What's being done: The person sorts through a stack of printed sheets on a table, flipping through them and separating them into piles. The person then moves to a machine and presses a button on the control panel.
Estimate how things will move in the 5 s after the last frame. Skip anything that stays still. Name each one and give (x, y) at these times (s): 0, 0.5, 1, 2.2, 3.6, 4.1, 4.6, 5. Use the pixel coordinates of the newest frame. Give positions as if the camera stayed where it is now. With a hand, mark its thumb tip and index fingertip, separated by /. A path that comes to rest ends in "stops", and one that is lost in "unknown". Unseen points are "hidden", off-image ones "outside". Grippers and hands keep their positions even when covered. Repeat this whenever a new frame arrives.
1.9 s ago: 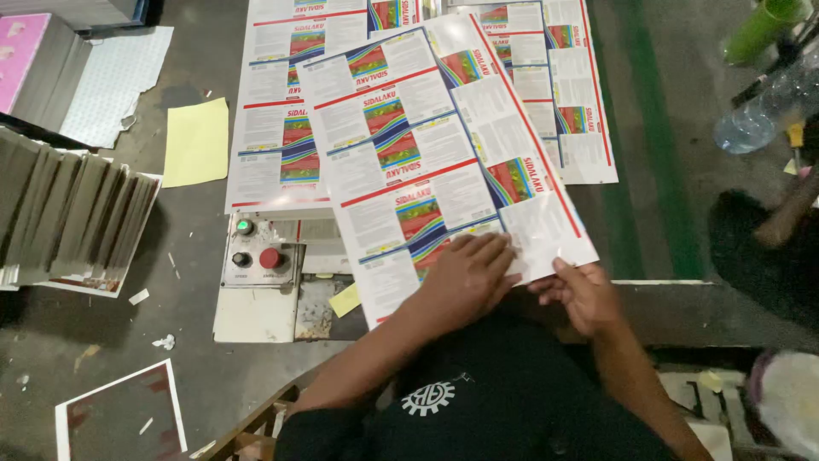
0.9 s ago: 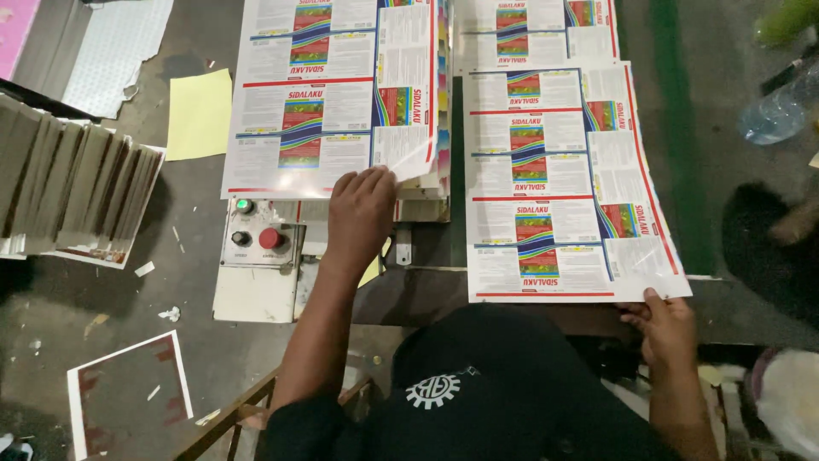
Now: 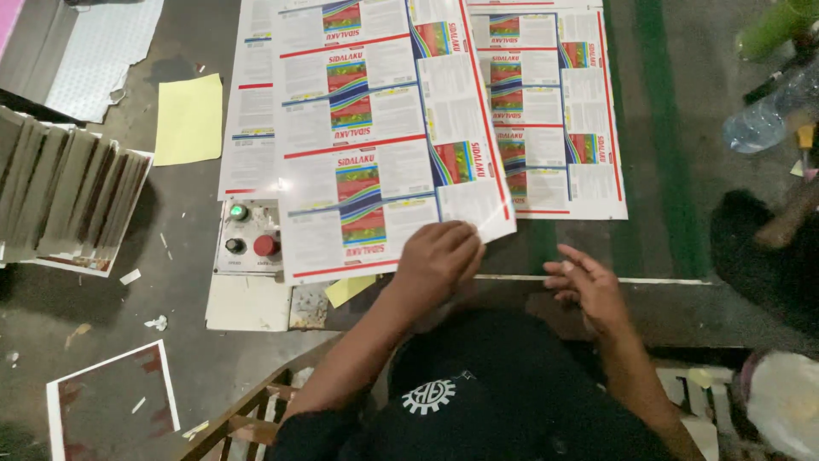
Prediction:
printed label sheet: (381, 128) (456, 156) (563, 170) (525, 36) (525, 36) (525, 36) hidden hidden
printed label sheet: (253, 102) (253, 102) (253, 102) (344, 129) (556, 189) (532, 154) (519, 19) (519, 19)
printed label sheet: hidden hidden hidden (248, 107) (343, 97) (339, 107) (372, 131) (417, 160)
left hand: (477, 263)/(479, 244) (480, 247)/(472, 227) (417, 209)/(392, 174) (459, 234)/(456, 221) (399, 198)/(398, 183) (409, 202)/(408, 193) (478, 242)/(475, 232) (511, 274)/(504, 251)
right hand: (567, 263)/(561, 247) (585, 259)/(573, 262) (657, 283)/(652, 273) (585, 263)/(582, 247) (645, 297)/(640, 291) (617, 255)/(612, 251) (567, 264)/(561, 247) (576, 254)/(562, 251)

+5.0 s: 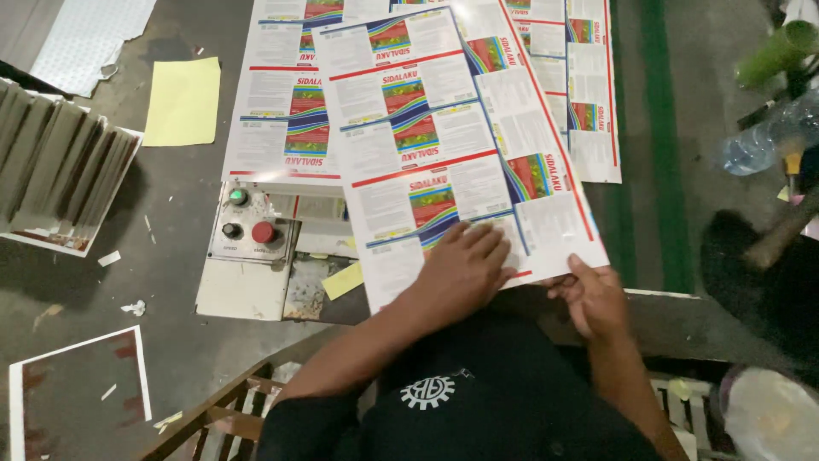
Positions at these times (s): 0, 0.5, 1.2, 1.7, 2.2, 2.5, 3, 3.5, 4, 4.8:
printed label sheet: (454, 151) (559, 173) (554, 174) (550, 16) (550, 16) (550, 16) (550, 16) (550, 16) (550, 16) hidden
printed label sheet: (292, 90) (292, 90) (367, 84) (363, 93) (440, 147) (502, 161) (566, 171) (552, 172) (545, 23) (545, 23)
printed label sheet: hidden hidden hidden hidden (313, 81) (313, 81) (313, 81) (371, 73) (353, 83) (495, 159)
left hand: (513, 275)/(507, 251) (423, 204)/(399, 165) (417, 195)/(413, 188) (423, 208)/(420, 196) (523, 285)/(521, 262) (450, 215)/(443, 191) (402, 203)/(396, 174) (401, 190)/(398, 181) (414, 208)/(410, 196) (461, 220)/(455, 196)
right hand: (574, 258)/(560, 255) (648, 291)/(645, 279) (616, 288)/(613, 280) (607, 260)/(616, 250) (543, 259)/(532, 249) (611, 266)/(604, 259) (652, 293)/(647, 285) (625, 287)/(619, 279) (603, 261)/(608, 248) (618, 260)/(613, 247)

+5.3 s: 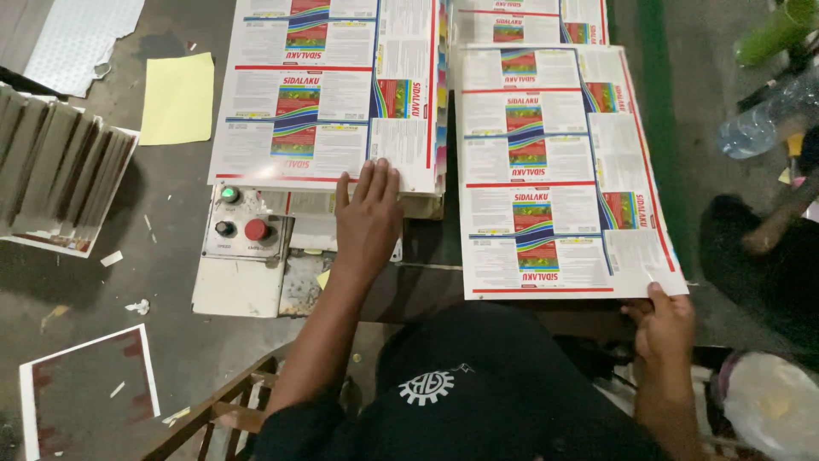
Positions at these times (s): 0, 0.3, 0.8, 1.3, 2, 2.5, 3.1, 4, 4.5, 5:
printed label sheet: (561, 172) (547, 187) (538, 135) (507, 15) (507, 15) (507, 15) (507, 15) hidden hidden hidden
printed label sheet: (328, 74) (335, 77) (337, 85) (389, 131) (522, 166) (543, 183) (531, 121) outside stops
printed label sheet: hidden hidden hidden (250, 85) (250, 85) (327, 77) (330, 60) (498, 140) (551, 176) (540, 186)
printed label sheet: hidden hidden hidden hidden hidden hidden hidden (301, 49) (301, 49) (323, 76)
left hand: (397, 203)/(391, 170) (395, 191)/(395, 178) (402, 198)/(401, 189) (507, 263)/(503, 252) (413, 200)/(381, 158) (382, 186)/(383, 170) (384, 185)/(385, 172) (430, 202)/(428, 182) (401, 190)/(384, 161) (383, 189)/(385, 170)
right hand: (654, 284)/(651, 272) (631, 293)/(626, 284) (610, 241)/(605, 236) (531, 268)/(520, 250) (630, 270)/(626, 256) (636, 292)/(636, 277) (608, 236)/(601, 229) (601, 233)/(594, 225) (637, 281)/(638, 265) (629, 295)/(626, 284)

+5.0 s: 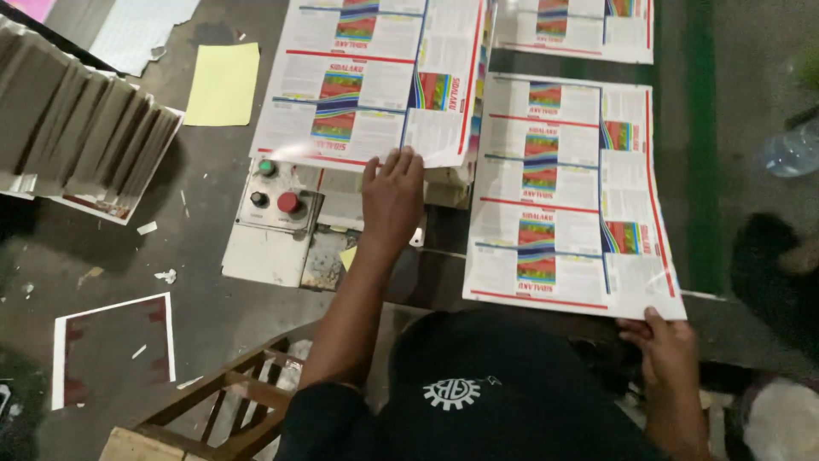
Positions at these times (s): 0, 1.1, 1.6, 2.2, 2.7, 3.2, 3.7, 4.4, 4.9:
printed label sheet: (568, 192) outside outside outside outside outside hidden hidden hidden
printed label sheet: (371, 64) (499, 128) (536, 146) (567, 181) (569, 136) outside stops
printed label sheet: hidden (353, 22) (353, 22) (372, 35) (381, 48) (497, 129) (562, 156) (612, 177) (614, 124)
printed label sheet: hidden hidden hidden hidden hidden (315, 34) (315, 34) (417, 52) (409, 44)
left hand: (413, 180)/(417, 162) (522, 261)/(527, 233) (427, 198)/(425, 174) (396, 174)/(391, 157) (382, 162)/(382, 156) (494, 261)/(498, 244) (429, 203)/(428, 177) (409, 176)/(411, 155) (393, 170)/(396, 157)
right hand: (650, 312)/(648, 300) (524, 263)/(512, 241) (605, 259)/(604, 251) (624, 301)/(625, 291) (615, 250)/(613, 243) (499, 271)/(492, 253) (587, 276)/(584, 265) (618, 311)/(614, 302) (607, 251)/(601, 242)

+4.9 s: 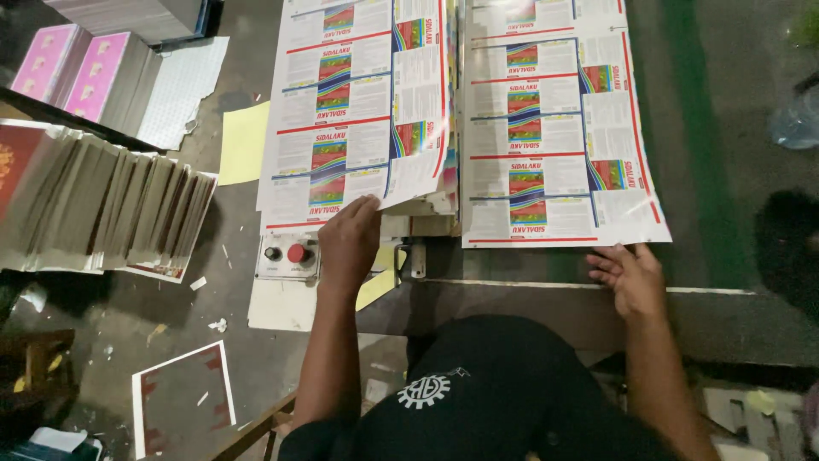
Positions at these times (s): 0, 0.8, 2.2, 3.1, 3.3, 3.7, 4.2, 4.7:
printed label sheet: (558, 141) (549, 68) (549, 68) hidden hidden hidden hidden hidden
printed label sheet: (356, 110) (466, 177) (564, 153) (563, 47) (563, 47) (563, 47) (563, 47) hidden
printed label sheet: hidden (301, 110) (371, 131) (533, 176) (581, 183) (595, 193) (579, 175) (550, 31)
printed label sheet: hidden hidden hidden (356, 110) (356, 110) (372, 115) (387, 125) (399, 140)
left hand: (377, 213)/(378, 201) (476, 257)/(473, 231) (405, 219)/(403, 208) (427, 215)/(415, 187) (431, 220)/(399, 180) (404, 206)/(405, 193) (423, 223)/(422, 212) (448, 244)/(448, 231)
right hand: (619, 245)/(613, 236) (600, 259)/(591, 256) (647, 268)/(648, 257) (637, 278)/(636, 266) (669, 294)/(676, 277) (671, 312)/(673, 298) (641, 289)/(642, 278) (606, 277)/(607, 260)

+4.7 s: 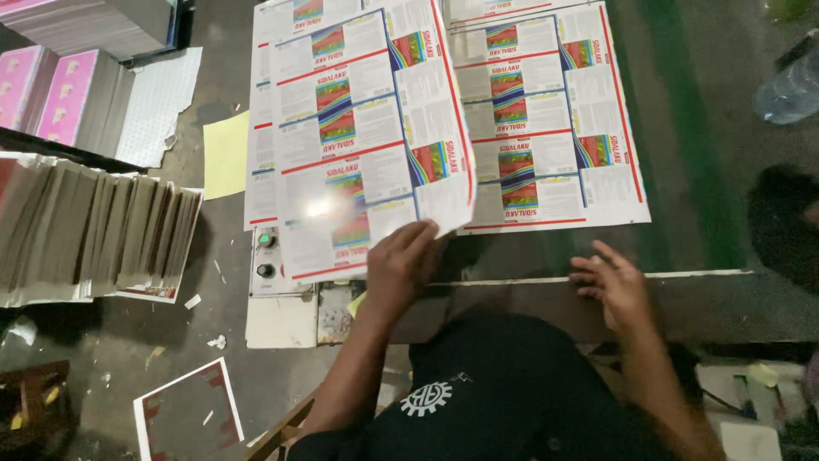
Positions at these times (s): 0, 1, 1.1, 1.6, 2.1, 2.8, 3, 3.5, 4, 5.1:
printed label sheet: (369, 141) (555, 180) (566, 181) (561, 185) (547, 136) (567, 75) (567, 75) (567, 75) (567, 75) hidden
printed label sheet: (261, 128) (261, 128) (261, 128) (354, 124) (351, 133) (468, 177) (517, 169) (578, 186) (560, 173) (565, 78)
printed label sheet: hidden hidden hidden hidden hidden (302, 126) (302, 126) (339, 117) (345, 136) (470, 186)
left hand: (434, 240)/(432, 227) (412, 228)/(384, 194) (402, 225)/(387, 199) (409, 217)/(407, 206) (409, 227)/(405, 214) (460, 247)/(448, 219) (415, 216)/(401, 188) (395, 215)/(392, 194) (403, 218)/(400, 206) (453, 234)/(441, 214)
right hand: (596, 260)/(596, 242) (663, 275)/(666, 258) (667, 282)/(671, 265) (649, 289)/(652, 273) (629, 244)/(640, 228) (596, 259)/(584, 253) (636, 265)/(627, 255) (676, 291)/(671, 281) (647, 272)/(643, 263) (613, 256)/(604, 248)

